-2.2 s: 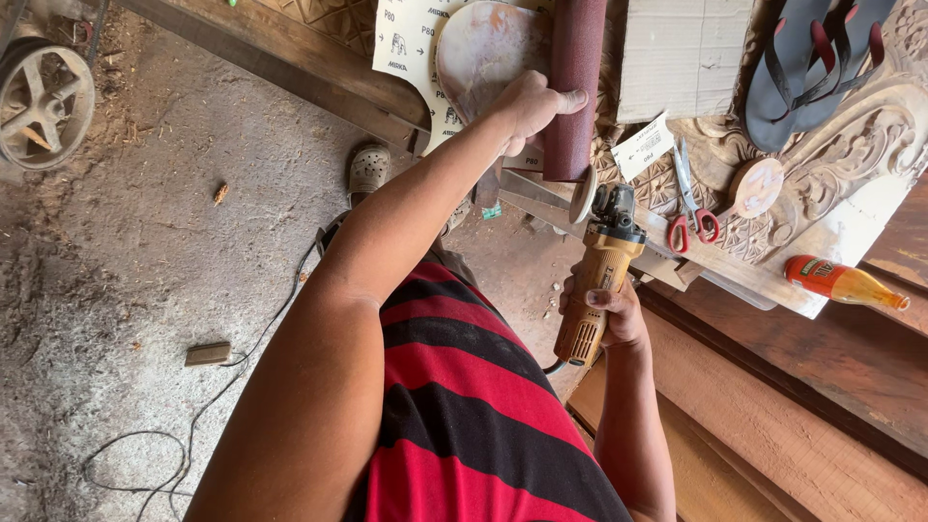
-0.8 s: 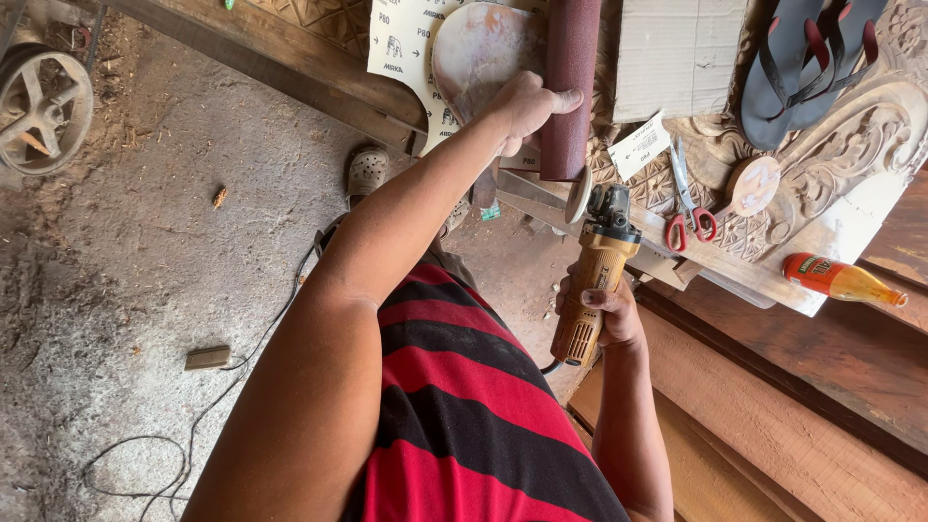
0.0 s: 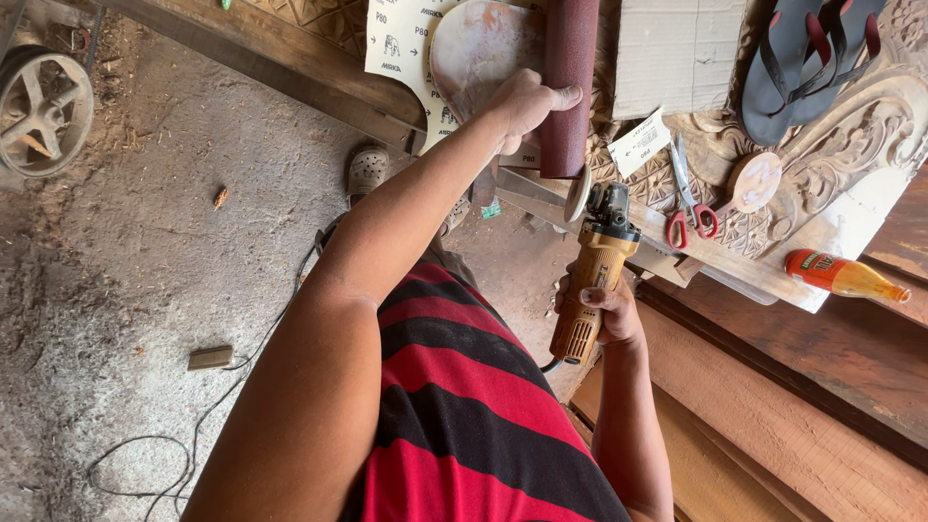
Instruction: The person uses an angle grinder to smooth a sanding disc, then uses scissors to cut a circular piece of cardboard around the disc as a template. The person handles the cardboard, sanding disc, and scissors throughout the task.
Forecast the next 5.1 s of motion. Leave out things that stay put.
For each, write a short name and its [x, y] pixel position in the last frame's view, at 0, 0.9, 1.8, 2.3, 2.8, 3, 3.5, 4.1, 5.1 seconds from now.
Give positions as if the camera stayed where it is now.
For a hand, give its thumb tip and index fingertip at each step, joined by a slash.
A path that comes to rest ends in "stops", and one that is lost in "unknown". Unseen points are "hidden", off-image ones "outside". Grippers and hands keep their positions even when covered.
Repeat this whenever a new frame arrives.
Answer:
yellow angle grinder: [596, 273] [597, 269] [601, 266] [625, 267] [624, 233] [630, 239] [608, 237] [551, 260] [596, 258]
round white sanding disc: [577, 193] [581, 190] [584, 185] [627, 186] [656, 154] [685, 166] [651, 171] [555, 190] [623, 172]
maroon sandpaper roll: [567, 86] [568, 84] [570, 83] [545, 69] stops
left hand: [581, 91]/[558, 92] [582, 88]/[561, 91] [584, 90]/[567, 92] [575, 97]/[538, 89] [564, 304]/[548, 268] [558, 306]/[557, 270] [527, 313]/[568, 301] [350, 251]/[331, 230] [478, 290]/[480, 242]
right hand: [586, 297]/[573, 266] [588, 294]/[575, 262] [591, 291]/[578, 260] [590, 282]/[607, 267] [586, 240]/[606, 231] [591, 250]/[605, 231] [582, 249]/[579, 234] [527, 282]/[537, 265] [560, 301]/[558, 246]

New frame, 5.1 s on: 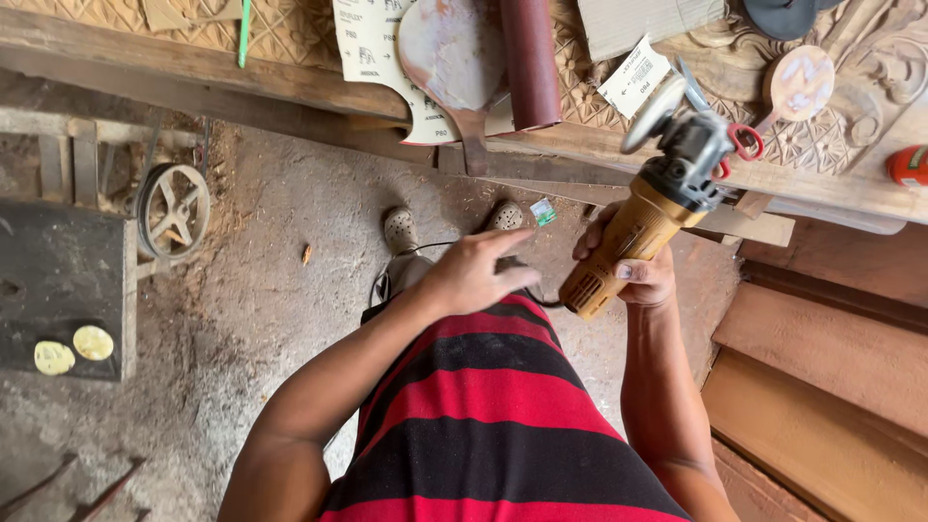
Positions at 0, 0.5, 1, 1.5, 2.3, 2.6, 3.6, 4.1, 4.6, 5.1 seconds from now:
yellow angle grinder: [648, 215] [559, 252] [532, 267] [517, 253] [497, 259] [491, 259] [537, 295] [559, 282] [590, 269] [523, 276]
round white sanding disc: [652, 115] [632, 191] [603, 241] [591, 220] [552, 212] [545, 210] [622, 260] [638, 197] [681, 188] [559, 221]
left hand: [529, 277]/[524, 231] [503, 274]/[496, 225] [488, 285]/[479, 237] [470, 276]/[454, 235] [461, 291]/[440, 257] [455, 285]/[437, 252] [487, 316]/[479, 265] [480, 321]/[499, 249] [504, 310]/[521, 234] [590, 291]/[609, 223]
right hand: [617, 270]/[604, 213] [523, 287]/[544, 216] [510, 313]/[513, 235] [505, 303]/[492, 225] [493, 312]/[471, 228] [520, 309]/[492, 218] [631, 320]/[543, 248] [653, 278]/[557, 223] [680, 284]/[588, 224] [630, 241]/[558, 191]

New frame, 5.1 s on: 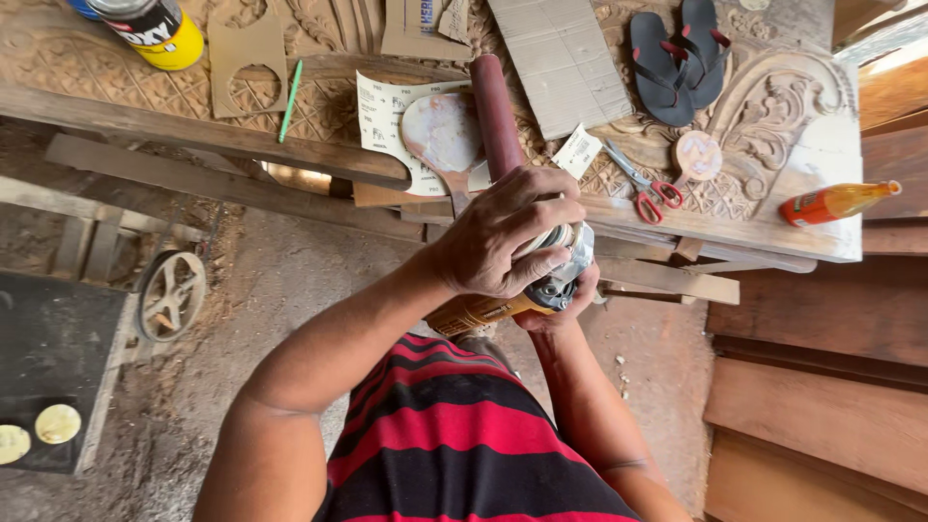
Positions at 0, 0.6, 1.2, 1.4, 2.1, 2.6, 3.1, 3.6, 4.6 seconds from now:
yellow angle grinder: [513, 296] [508, 278] [510, 243] [485, 233] [392, 181] [252, 115] [221, 90] [224, 102] [228, 76]
round white sanding disc: [539, 235] [503, 210] [480, 182] [457, 179] [388, 160] [344, 147] [370, 164] [400, 183] [638, 213]
left hand: [569, 253]/[576, 197] [523, 174]/[531, 174] [407, 150]/[439, 114] [403, 147]/[427, 113] [387, 180]/[370, 129] [299, 196]/[288, 167] [255, 158]/[228, 138] [241, 162]/[206, 138] [465, 164]/[446, 108]
right hand: [599, 255]/[537, 222] [557, 233]/[526, 204] [557, 197]/[489, 200] [529, 188]/[463, 197] [477, 147]/[407, 169] [341, 114]/[346, 113] [366, 182]/[365, 156] [424, 215]/[413, 187] [643, 212]/[640, 202]

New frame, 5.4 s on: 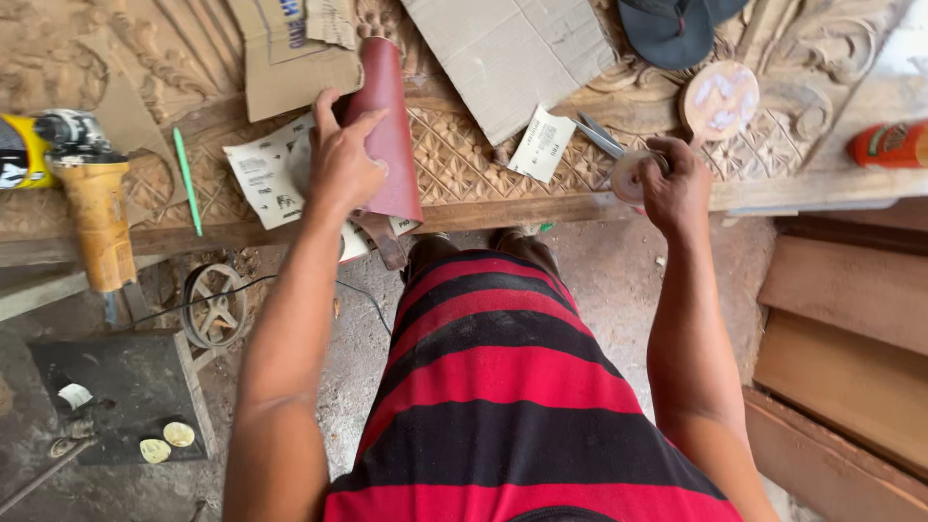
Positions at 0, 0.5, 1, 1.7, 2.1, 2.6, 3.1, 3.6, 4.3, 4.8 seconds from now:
round white sanding disc: [632, 177] [658, 176] [647, 182] [647, 182] [647, 182] [647, 182] [646, 160] [649, 116] stops
maroon sandpaper roll: [386, 133] [402, 213] stops
rectangular cardboard sheet: [508, 49] [505, 44] [496, 50] [370, 112] [227, 166] [296, 153] [450, 227] [380, 213] [473, 209] [534, 200]
small white sandpaper scrap: [541, 145] [541, 145] [541, 145] [541, 145] [541, 145] [541, 145] [541, 145] [526, 146] [719, 66] [781, 109]
left hand: [382, 167]/[383, 107] [484, 92]/[419, 48] [424, 51]/[410, 30] [356, 147]/[341, 85] [294, 237]/[274, 172] [365, 218]/[313, 155] [426, 254]/[379, 213] [405, 264]/[369, 221] [441, 215]/[435, 190] [469, 223]/[466, 194]
right hand: [649, 159]/[650, 144] [583, 161]/[600, 129] [493, 165]/[494, 123] [538, 146]/[518, 105] [546, 123]/[551, 93] [782, 138]/[820, 126] [618, 147]/[630, 99] [535, 115]/[500, 85] [713, 66]/[716, 48] [663, 113]/[690, 65]

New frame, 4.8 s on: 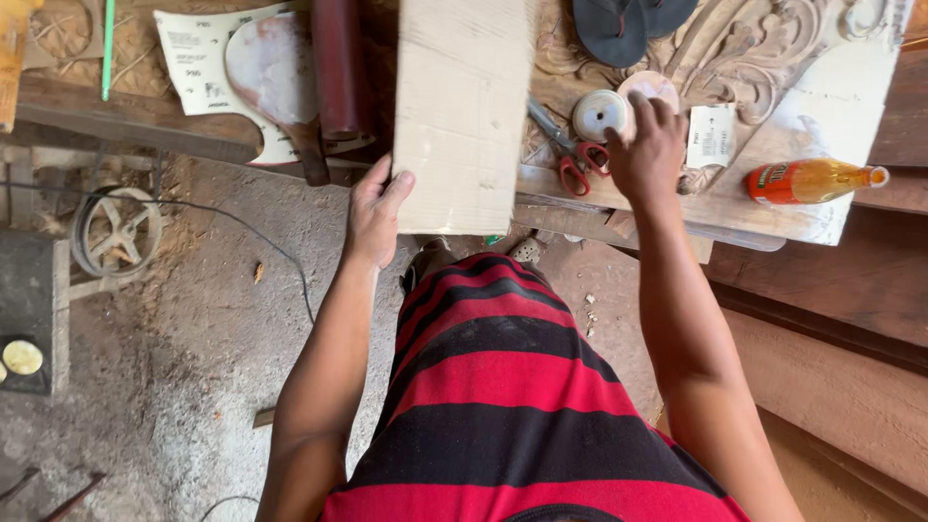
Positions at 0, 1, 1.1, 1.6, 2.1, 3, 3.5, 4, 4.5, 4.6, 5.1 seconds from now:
round white sanding disc: [600, 116] [573, 182] [583, 185] [526, 138] [527, 54] [466, 199] [461, 197] [446, 183] [463, 197] stops
rectangular cardboard sheet: [461, 104] [476, 122] [482, 120] [456, 59] [441, 45] [501, 107] [500, 114] [471, 109] [493, 130] stops
red-handled scissors: [567, 148] [567, 148] [567, 148] [567, 148] [567, 148] [567, 148] [567, 148] [589, 151] [600, 175] [608, 180] [575, 238]
left hand: [410, 174]/[414, 147] [484, 228]/[478, 182] [482, 224]/[481, 185] [492, 224]/[489, 183] [250, 167]/[296, 112] [442, 202]/[460, 189] [458, 206]/[454, 186] [441, 194]/[437, 175] [455, 209]/[450, 191] [457, 210]/[451, 193] [464, 209]/[463, 198]
right hand: [615, 132]/[644, 90] [590, 182]/[597, 156] [598, 185]/[602, 160] [489, 130]/[497, 126] [555, 79]/[498, 38] [483, 188]/[481, 159] [493, 183]/[496, 156] [597, 173]/[607, 159] [608, 202]/[616, 166] [615, 214]/[625, 177] [583, 271]/[577, 245]

